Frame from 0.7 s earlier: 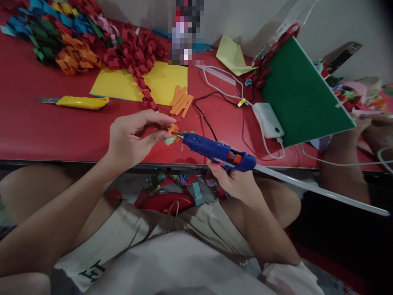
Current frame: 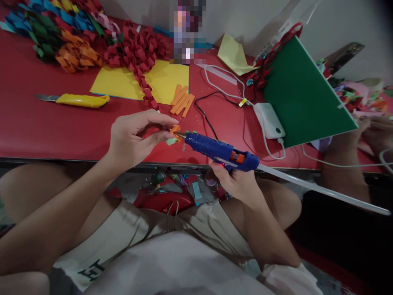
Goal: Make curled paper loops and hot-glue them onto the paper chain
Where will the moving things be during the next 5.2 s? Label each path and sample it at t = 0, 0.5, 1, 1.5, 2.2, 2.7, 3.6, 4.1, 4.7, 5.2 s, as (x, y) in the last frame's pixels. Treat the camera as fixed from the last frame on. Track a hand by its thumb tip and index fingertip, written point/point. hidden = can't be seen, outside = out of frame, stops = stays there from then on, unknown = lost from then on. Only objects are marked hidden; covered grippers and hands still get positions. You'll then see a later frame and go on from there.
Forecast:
blue hot glue gun: (222, 152) (230, 152) (247, 146) (231, 124) stops
light green and orange paper chain: (173, 138) (172, 136) (171, 133) (167, 124) (169, 125) (170, 127) (173, 119) (175, 119) (174, 129) (172, 130)
left hand: (173, 139)/(176, 122) (174, 136)/(174, 119) (170, 133)/(169, 116) (164, 122)/(159, 107) (166, 125)/(163, 111) (169, 125)/(172, 115) (178, 128)/(169, 120) (178, 129)/(169, 120) (178, 134)/(184, 124) (178, 137)/(186, 126)
right hand: (209, 163)/(216, 165) (214, 163)/(209, 159) (230, 157)/(222, 150) (225, 129)/(226, 129) (169, 124)/(174, 116) (172, 120)/(175, 120) (178, 125)/(179, 127) (182, 126)/(183, 130) (174, 130)/(182, 137) (174, 132)/(181, 139)

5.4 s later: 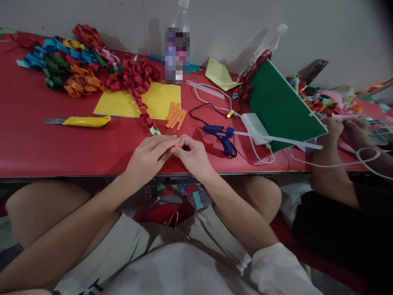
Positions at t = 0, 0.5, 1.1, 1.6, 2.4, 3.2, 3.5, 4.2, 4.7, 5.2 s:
light green and orange paper chain: (167, 145) (167, 148) (165, 147) (166, 146) (164, 145) (163, 143) (161, 141) (167, 143) (169, 149) (98, 98)
left hand: (173, 151)/(181, 142) (174, 150)/(178, 140) (171, 150)/(177, 141) (173, 150)/(177, 140) (168, 146)/(175, 134) (172, 145)/(171, 138) (170, 144)/(172, 140) (170, 144)/(174, 134) (173, 151)/(179, 139) (92, 96)/(71, 66)
right hand: (167, 148)/(180, 152) (174, 146)/(176, 151) (174, 146)/(176, 151) (173, 145)/(176, 149) (173, 145)/(172, 143) (175, 144)/(174, 144) (175, 144)/(173, 144) (177, 140)/(177, 145) (173, 149)/(180, 153) (173, 145)/(172, 134)

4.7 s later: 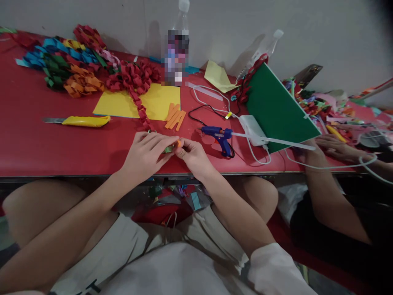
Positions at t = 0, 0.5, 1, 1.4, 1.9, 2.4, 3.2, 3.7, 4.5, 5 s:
light green and orange paper chain: (169, 148) (99, 98) (156, 148) (161, 149) (160, 139) stops
orange paper strip: hidden (179, 122) (185, 134) (187, 137) (186, 137) (183, 153) (185, 159) (174, 147) (179, 165) (187, 133)
left hand: (172, 151)/(178, 139) (93, 96)/(73, 67) (169, 157)/(174, 143) (175, 146)/(176, 128) (174, 151)/(176, 145) (177, 166)/(187, 173) (181, 177)/(190, 180) (165, 147)/(172, 144) (182, 167)/(170, 175) (162, 137)/(162, 105)
right hand: (172, 149)/(179, 153) (172, 146)/(171, 135) (184, 152)/(178, 148) (208, 139)/(200, 132) (197, 131)/(192, 134) (189, 136)/(188, 143) (189, 135)/(185, 148) (180, 154)/(176, 151) (185, 156)/(185, 159) (197, 142)/(194, 144)

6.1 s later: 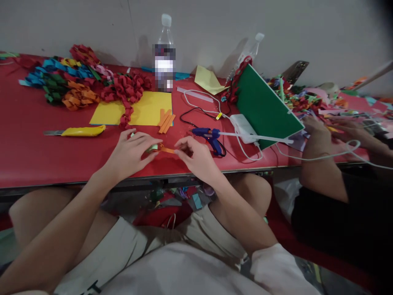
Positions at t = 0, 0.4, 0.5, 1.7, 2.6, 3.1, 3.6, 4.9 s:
light green and orange paper chain: (153, 147) (150, 149) (149, 149) (161, 143) (161, 143) (161, 147) (168, 146) (160, 144)
orange paper strip: (168, 150) (159, 149) (158, 148) (159, 142) (161, 133) (161, 139) (168, 141) (150, 133)
right hand: (175, 150)/(175, 147) (170, 151)/(168, 146) (166, 155)/(164, 146) (175, 146)/(171, 144) (178, 142)/(174, 140) (179, 145)/(173, 145) (178, 141)/(173, 139) (219, 148)/(221, 152)

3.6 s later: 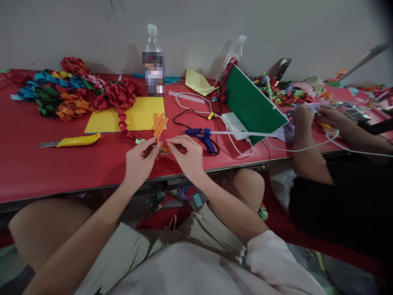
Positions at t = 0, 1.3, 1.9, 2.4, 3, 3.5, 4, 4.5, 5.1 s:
blue hot glue gun: (201, 135) (201, 135) (200, 138) (191, 150) (186, 151) stops
orange paper strip: (161, 143) (144, 137) (152, 141) (153, 146) (156, 147) stops
left hand: (162, 145)/(160, 138) (145, 136)/(140, 129) (152, 142)/(145, 138) (154, 146)/(148, 143) (156, 146)/(150, 145) stops
right hand: (171, 143)/(167, 141) (211, 147)/(213, 151) (198, 143)/(201, 145) (189, 160)/(190, 161) (186, 161)/(189, 165) (186, 161)/(192, 166) (186, 162)/(195, 168) (186, 162)/(192, 166) (186, 162)/(194, 168)

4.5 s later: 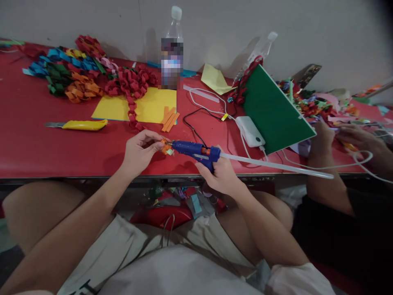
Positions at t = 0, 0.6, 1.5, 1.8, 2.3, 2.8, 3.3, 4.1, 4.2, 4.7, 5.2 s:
blue hot glue gun: (198, 152) (198, 153) (199, 152) (197, 151) (222, 142) stops
light green and orange paper chain: (169, 151) (169, 151) (169, 153) (169, 152) (167, 150) (164, 147) (158, 148) (163, 149) (163, 150) (163, 146) (163, 144)
orange paper strip: (165, 145) (165, 145) (166, 146) (167, 145) (162, 140) (159, 137) (159, 138) (166, 140) (167, 141) (166, 143) (168, 140)
left hand: (166, 143)/(161, 141) (167, 143)/(161, 141) (167, 144)/(161, 142) (168, 145)/(161, 142) (161, 138)/(156, 136) (157, 137)/(151, 132) (156, 140)/(151, 134) (160, 144)/(162, 140) (160, 145)/(163, 141) (165, 145)/(161, 141) (167, 146)/(163, 141)
right hand: (195, 163)/(200, 169) (195, 164)/(203, 171) (196, 164)/(203, 171) (196, 163)/(198, 168) (219, 152)/(215, 152) (217, 156)/(223, 146) (165, 149)/(170, 139) (165, 143)/(167, 142) (165, 143)/(166, 142) (168, 144)/(169, 139) (169, 145)/(172, 146)

